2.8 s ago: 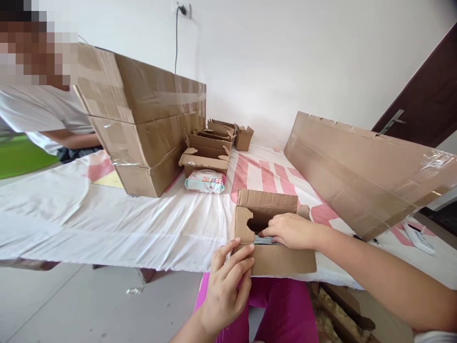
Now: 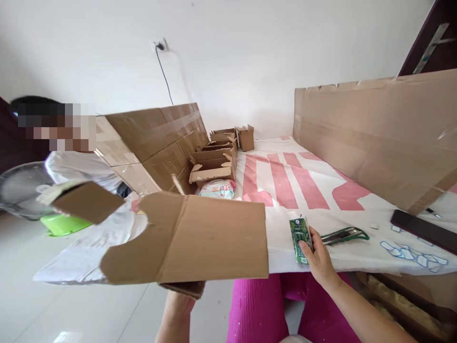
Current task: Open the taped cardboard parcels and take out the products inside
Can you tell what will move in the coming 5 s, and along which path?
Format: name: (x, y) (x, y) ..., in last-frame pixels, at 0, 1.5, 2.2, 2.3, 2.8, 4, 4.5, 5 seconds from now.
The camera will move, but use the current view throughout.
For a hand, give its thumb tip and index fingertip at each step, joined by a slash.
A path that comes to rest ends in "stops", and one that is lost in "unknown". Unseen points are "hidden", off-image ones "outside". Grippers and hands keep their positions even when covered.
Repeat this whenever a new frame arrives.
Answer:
small cardboard box with notched flaps: (204, 238) (243, 216) (229, 232) (228, 233) (224, 233) (238, 222) stops
small green and white carton: (301, 239) (290, 241) (290, 245) stops
left hand: (196, 263)/(194, 256) (208, 221)/(201, 240) (207, 235)/(202, 254) (207, 237)/(203, 255) (208, 239)/(204, 257) (212, 236)/(207, 254) (211, 236)/(206, 253) (211, 225)/(203, 243)
right hand: (300, 240)/(303, 225) (289, 251)/(289, 230) (234, 217)/(222, 221) (223, 221)/(217, 227) (232, 194)/(232, 196) (378, 309)/(369, 312) unknown

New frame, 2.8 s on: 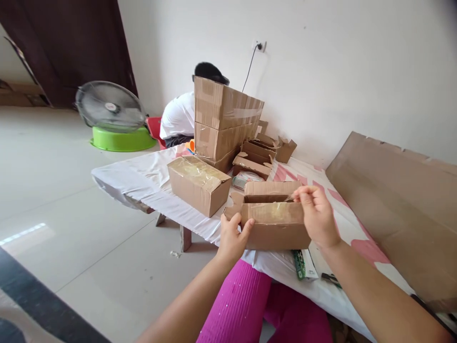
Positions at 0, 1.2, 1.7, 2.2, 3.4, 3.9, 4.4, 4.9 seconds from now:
left hand: (249, 219)/(240, 231) (254, 218)/(244, 230) (252, 217)/(243, 229) (256, 208)/(246, 220) (254, 210)/(244, 222) (253, 211)/(243, 223) (254, 213)/(242, 224) (250, 233)/(251, 236)
right hand: (302, 194)/(298, 196) outside unknown

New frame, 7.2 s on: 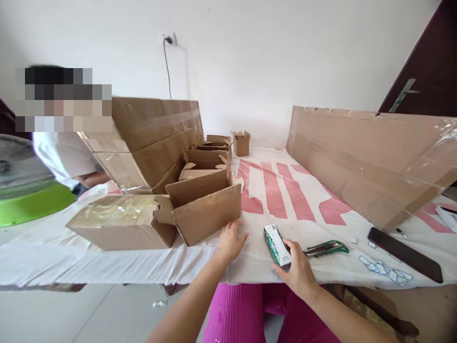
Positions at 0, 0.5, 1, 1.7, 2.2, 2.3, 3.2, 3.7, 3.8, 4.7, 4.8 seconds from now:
small cardboard box with notched flaps: (206, 207) (206, 207) (206, 207) (206, 207) (208, 196) (208, 195) (211, 176) stops
small green and white carton: (276, 245) (271, 197) (273, 197) (254, 239) (219, 227) (219, 226) (219, 199) stops
yellow-taped cardboard parcel: (121, 222) (121, 222) (121, 222) (121, 222) (121, 222) (121, 222) (121, 222) (121, 222) (121, 222) (250, 239) (253, 238)
left hand: (244, 233)/(242, 224) (262, 200)/(260, 191) (266, 204)/(261, 191) (249, 252)/(243, 235) (215, 236)/(207, 223) (214, 234)/(208, 221) (215, 206)/(207, 195) (226, 222)/(226, 208) (203, 213)/(201, 201) (218, 233)/(206, 220) (219, 236)/(213, 221)
right hand: (277, 263)/(283, 241) (278, 203)/(279, 191) (273, 205)/(281, 195) (274, 203)/(273, 213) (270, 209)/(270, 215) (269, 210)/(270, 215) (269, 210)/(269, 215) (269, 211)/(270, 215) (269, 212)/(270, 216) (274, 220)/(273, 219) (285, 223)/(281, 221)

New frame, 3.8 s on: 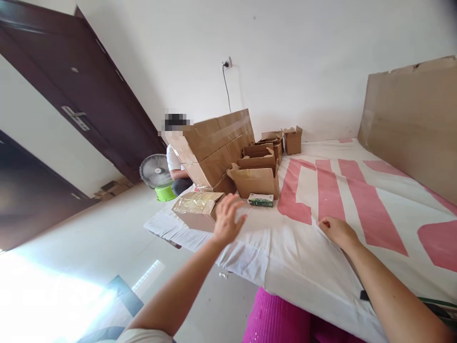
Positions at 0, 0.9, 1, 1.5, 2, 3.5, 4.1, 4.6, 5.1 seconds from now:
yellow-taped cardboard parcel: (196, 211) (290, 250) (293, 250) (308, 257) (304, 261) (313, 263) (317, 265) (316, 262) (322, 261)
green utility knife: (428, 307) (428, 307) (428, 307) (444, 275) (283, 228) hidden outside stops
left hand: (243, 213)/(243, 202) (252, 237)/(245, 221) (253, 240)/(249, 224) (269, 255)/(269, 239) (271, 253)/(271, 235) (279, 263)/(267, 238) (275, 275)/(276, 268) (276, 252)/(277, 239) (279, 247)/(280, 235)
right hand: (319, 222)/(321, 228) (324, 235)/(324, 233) (340, 243)/(335, 239) (425, 279)/(426, 263) (297, 232)/(278, 220) (402, 285)/(385, 265) outside/(427, 272) (358, 321)/(343, 298) (357, 321)/(344, 298)

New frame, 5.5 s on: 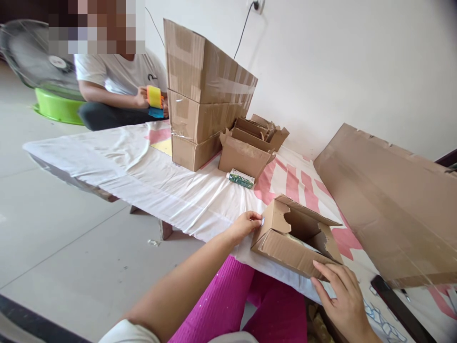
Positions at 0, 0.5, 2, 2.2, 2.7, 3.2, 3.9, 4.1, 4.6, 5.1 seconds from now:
yellow-taped cardboard parcel: (299, 240) (298, 237) (293, 233) (293, 233) (301, 238) (301, 264) (303, 264) (306, 262) (303, 274) (302, 261)
Super Meal snack pouch: hidden (309, 243) (309, 243) (309, 243) (309, 243) (309, 243) (292, 261) (295, 254) (296, 259) (298, 247)
left hand: (265, 224)/(262, 220) (267, 229)/(262, 220) (270, 303)/(265, 306) (266, 299)/(265, 301) (282, 256)/(295, 244) (271, 275)/(287, 278) (275, 288)/(287, 282) (270, 287)/(288, 284) (254, 278)/(280, 273) (258, 272)/(279, 271)
right hand: (316, 276)/(314, 263) (319, 270)/(320, 253) unknown

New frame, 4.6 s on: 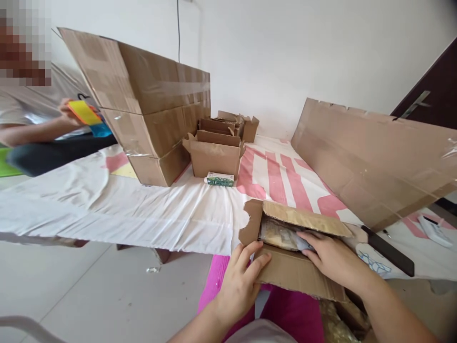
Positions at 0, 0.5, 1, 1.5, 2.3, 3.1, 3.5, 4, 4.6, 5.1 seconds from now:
yellow-taped cardboard parcel: (294, 248) (290, 237) (269, 224) (218, 199) (229, 201) stops
Super Meal snack pouch: (284, 237) (283, 226) (300, 207) (302, 218) (294, 211) (302, 223) (282, 228) (265, 241) (263, 245) (263, 245)
left hand: (246, 268)/(268, 255) (248, 262)/(266, 254) (224, 233)/(241, 225) (180, 215)/(184, 200) (278, 222)/(276, 201) (277, 243)/(263, 217) (267, 233)/(262, 232) (259, 258)/(262, 261) (219, 202)/(224, 193) (216, 190)/(221, 192)
right hand: (304, 246)/(295, 232) (305, 235)/(300, 228) (336, 213)/(333, 203) (327, 219)/(324, 215) (300, 224)/(300, 216) (317, 222)/(315, 216) (289, 232)/(294, 208) (279, 232)/(271, 213) (255, 215)/(251, 208) (245, 200)/(242, 197)

